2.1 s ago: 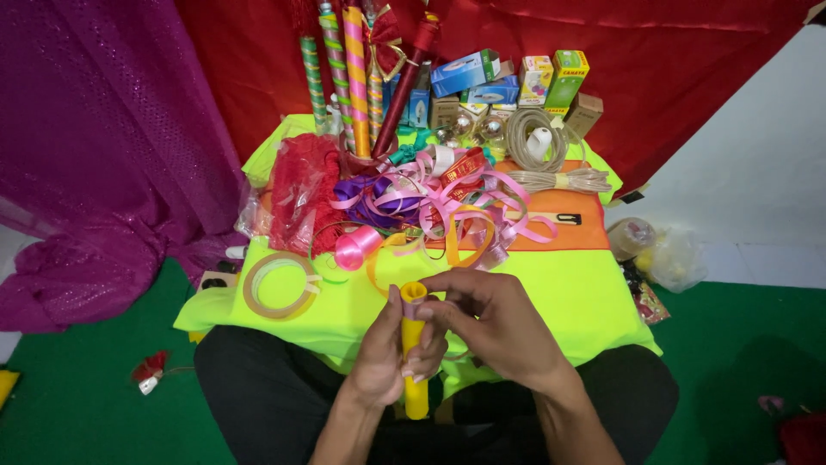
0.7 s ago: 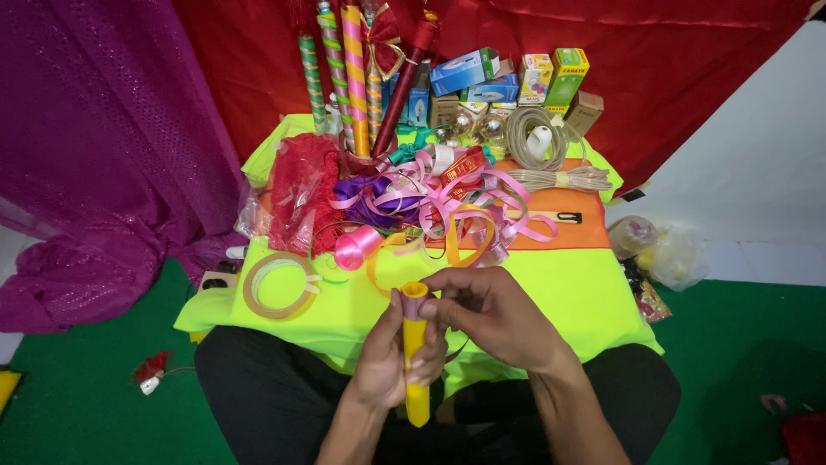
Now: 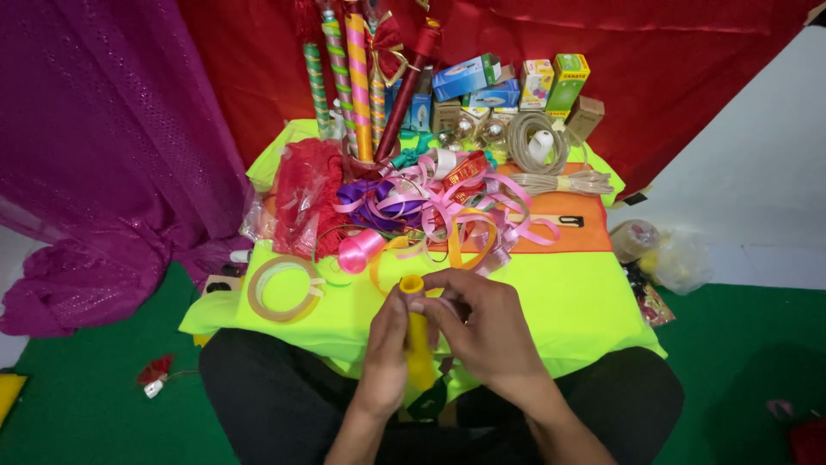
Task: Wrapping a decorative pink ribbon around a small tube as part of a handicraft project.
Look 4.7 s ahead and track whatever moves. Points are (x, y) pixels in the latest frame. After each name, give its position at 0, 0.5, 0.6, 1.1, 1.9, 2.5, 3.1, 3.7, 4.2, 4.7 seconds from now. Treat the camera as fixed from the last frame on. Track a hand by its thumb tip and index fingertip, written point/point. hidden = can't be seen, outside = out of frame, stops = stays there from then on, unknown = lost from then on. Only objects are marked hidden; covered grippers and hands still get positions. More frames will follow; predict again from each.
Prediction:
small yellow tube: (417, 333) (403, 338) (404, 340) (406, 341) (417, 348) (424, 336) (446, 385) (444, 385) (423, 342) (436, 348)
dusty pink satin ribbon: (414, 301) (416, 316) (416, 318) (415, 318) (417, 319) (423, 332) (424, 367) (411, 360) (416, 344) (424, 350)
left hand: (396, 299)/(427, 293) (369, 300)/(417, 291) (370, 302)/(420, 294) (373, 301)/(419, 301) (380, 303)/(428, 309) (400, 347)/(406, 313) (400, 375)/(402, 346) (393, 367)/(397, 340) (395, 362)/(401, 328) (398, 370)/(405, 333)
right hand: (419, 307)/(417, 291) (418, 326)/(425, 326) (420, 327)/(427, 327) (416, 331)/(424, 334) (420, 324)/(405, 304) (415, 347)/(417, 328) (438, 377)/(450, 374) (421, 344)/(418, 348) (424, 358)/(435, 349) (439, 370)/(456, 361)

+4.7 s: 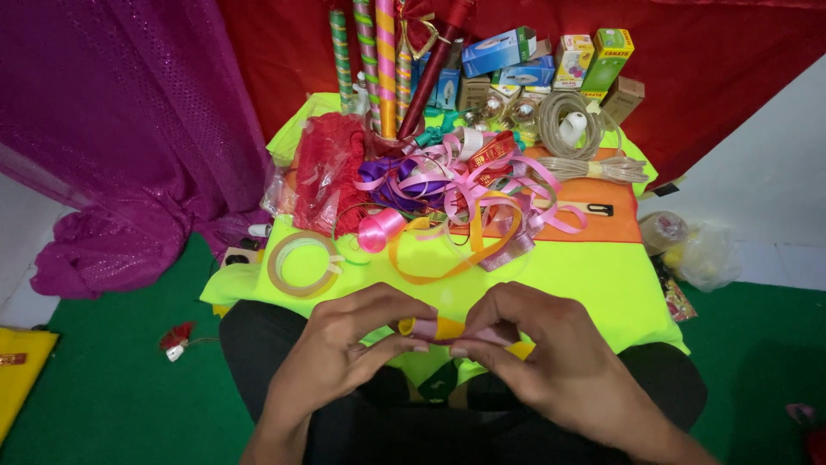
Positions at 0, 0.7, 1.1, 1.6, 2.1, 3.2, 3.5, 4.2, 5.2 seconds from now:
small yellow tube: (460, 335) (471, 363) (445, 311) (452, 309) (456, 312) (454, 328) (463, 329) (471, 351) (462, 333)
dusty pink satin ribbon: (447, 336) (440, 346) (437, 310) (447, 317) (452, 319) (443, 321) (452, 331) (449, 343) (456, 342)
left hand: (419, 354)/(428, 318) (417, 368)/(428, 341) (422, 328)/(426, 299) (418, 326)/(426, 300) (419, 336)/(431, 305) (427, 342)/(433, 313) (418, 347)/(432, 318) (421, 367)/(433, 337) (424, 352)/(432, 321)
right hand: (462, 358)/(480, 350) (444, 335)/(452, 336) (441, 319)/(456, 316) (454, 338)/(471, 336) (460, 333)/(479, 334) (453, 324)/(467, 320) (465, 345)/(477, 332) (458, 321)/(469, 322) (477, 362)/(480, 348)

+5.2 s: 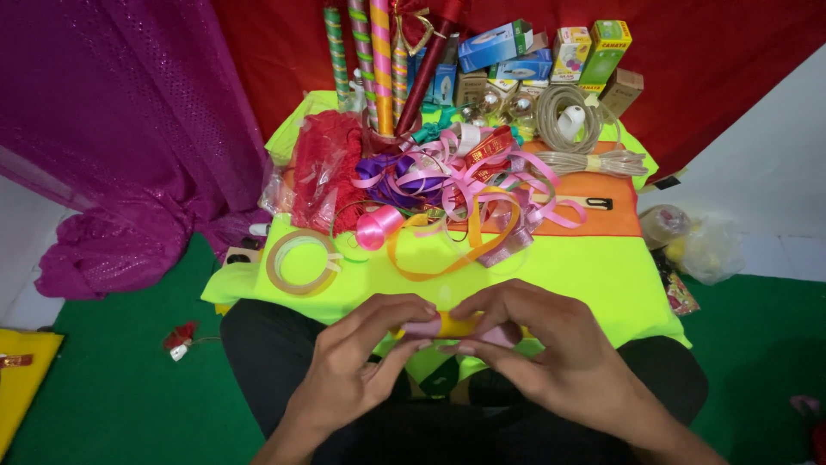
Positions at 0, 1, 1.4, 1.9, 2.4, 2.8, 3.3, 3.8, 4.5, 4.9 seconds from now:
small yellow tube: (458, 327) (461, 347) (446, 322) (447, 308) (450, 338) (453, 349) (452, 326) (454, 327) (460, 354) (457, 344)
dusty pink satin ribbon: (452, 336) (447, 340) (436, 318) (444, 331) (450, 339) (445, 341) (441, 320) (444, 333) (447, 347) (444, 340)
left hand: (421, 347)/(427, 315) (421, 367)/(428, 333) (438, 337)/(423, 304) (424, 331)/(415, 300) (425, 358)/(426, 324) (428, 368)/(433, 337) (432, 350)/(419, 294) (429, 349)/(427, 315) (437, 371)/(430, 338) (431, 362)/(429, 315)
right hand: (473, 356)/(475, 342) (458, 323)/(467, 313) (454, 315)/(470, 302) (470, 360)/(485, 351) (487, 324)/(501, 324) (457, 311)/(466, 311) (457, 314)/(473, 303) (476, 346)/(494, 342) (470, 315)/(473, 307) (462, 324)/(477, 312)

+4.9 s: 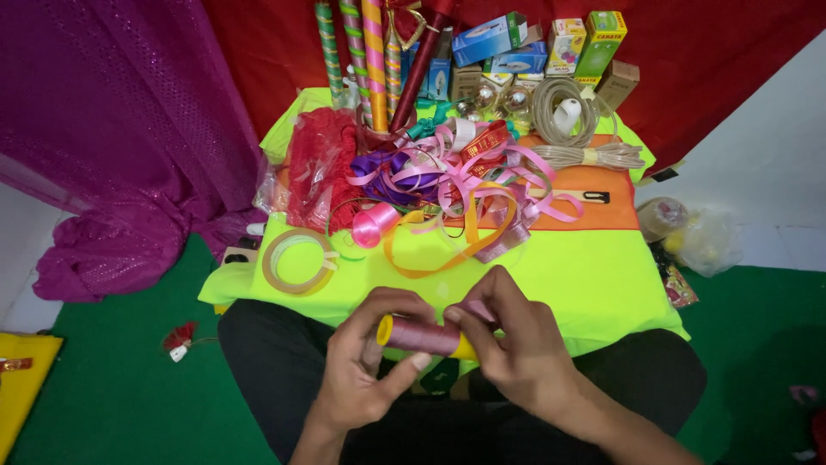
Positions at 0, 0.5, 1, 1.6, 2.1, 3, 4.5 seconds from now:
left hand: (425, 360)/(421, 313) (436, 348)/(429, 319) (446, 376)/(439, 344) (432, 362)/(413, 306) (436, 347)/(415, 312) (435, 374)/(422, 342) (441, 375)/(434, 341)
right hand: (455, 321)/(470, 309) (476, 339)/(485, 328) (480, 328)/(485, 324) (459, 325)/(474, 314) (467, 344)/(480, 335) (457, 333)/(466, 328) (455, 329)/(458, 324)

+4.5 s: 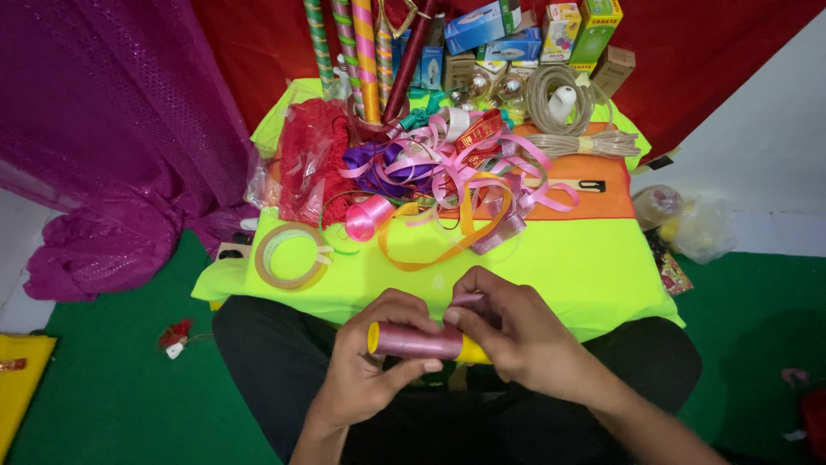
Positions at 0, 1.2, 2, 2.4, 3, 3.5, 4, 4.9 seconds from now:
small yellow tube: (449, 345) (449, 352) (444, 329) (442, 329) (447, 353) (443, 329) (442, 332) (448, 358)
left hand: (440, 368)/(433, 334) (439, 374)/(420, 335) (446, 348)/(437, 327) (439, 351)/(430, 329) (447, 377)/(439, 348) (450, 351)/(445, 325) (441, 353)/(433, 326) (445, 380)/(442, 353)
right hand: (454, 321)/(457, 316) (467, 306)/(466, 298) (470, 305)/(486, 293) (506, 342)/(506, 330) (474, 308)/(475, 304) (471, 311)/(490, 298) (493, 351)/(495, 342) (464, 326)/(464, 319)

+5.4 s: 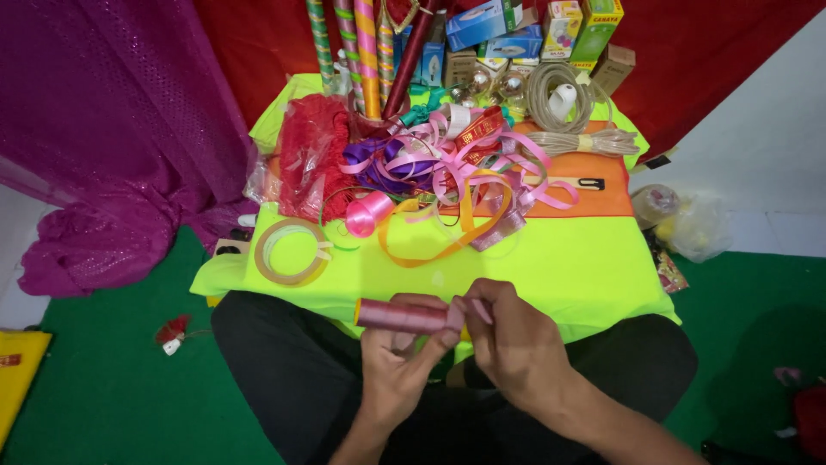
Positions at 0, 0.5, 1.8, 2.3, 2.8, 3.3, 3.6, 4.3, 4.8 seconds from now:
small yellow tube: (438, 320) (435, 331) (432, 319) (434, 319) (441, 343) (435, 339) (431, 335) (427, 334) (426, 320)
dusty pink satin ribbon: (429, 319) (425, 333) (425, 317) (428, 321) (437, 344) (430, 339) (428, 335) (426, 337) (427, 319)
left hand: (451, 338)/(443, 319) (445, 349)/(439, 324) (436, 326)/(436, 307) (435, 336)/(427, 309) (446, 365)/(439, 333) (437, 364)/(422, 306) (450, 353)/(435, 321) (446, 355)/(436, 334) (441, 340)/(432, 327)
right hand: (466, 311)/(478, 294) (490, 337)/(492, 330) (469, 312)/(478, 294) (482, 368)/(498, 351) (489, 310)/(490, 300) (469, 317)/(471, 297) (472, 326)/(474, 306) (494, 343)/(497, 326) (451, 286)/(451, 284)

